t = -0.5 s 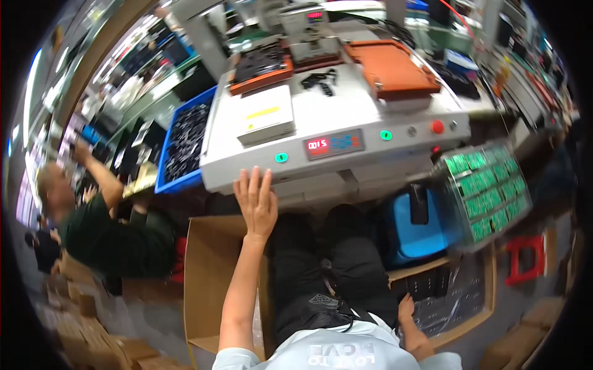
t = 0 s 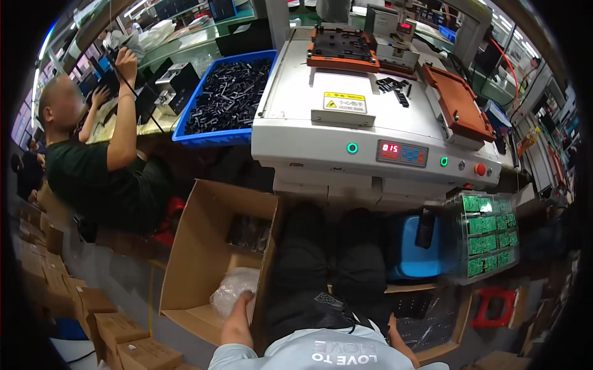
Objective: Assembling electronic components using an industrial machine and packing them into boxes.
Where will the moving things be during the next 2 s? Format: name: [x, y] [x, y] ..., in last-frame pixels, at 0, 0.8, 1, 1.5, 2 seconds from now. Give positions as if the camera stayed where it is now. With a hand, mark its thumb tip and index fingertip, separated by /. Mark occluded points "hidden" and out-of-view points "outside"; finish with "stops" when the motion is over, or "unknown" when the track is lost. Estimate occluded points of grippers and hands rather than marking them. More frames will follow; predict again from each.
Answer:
large open cardboard box: [222, 264] [217, 265] [221, 262] [224, 254] [224, 252]
left hand: [256, 287]/[254, 287] [255, 258]/[261, 255] [266, 259]/[260, 248] [255, 258]/[248, 250] [250, 258]/[241, 249]
right hand: [388, 316]/[390, 311] [391, 287]/[390, 283] [392, 293]/[391, 286] [384, 307]/[384, 304] [383, 306]/[380, 304]

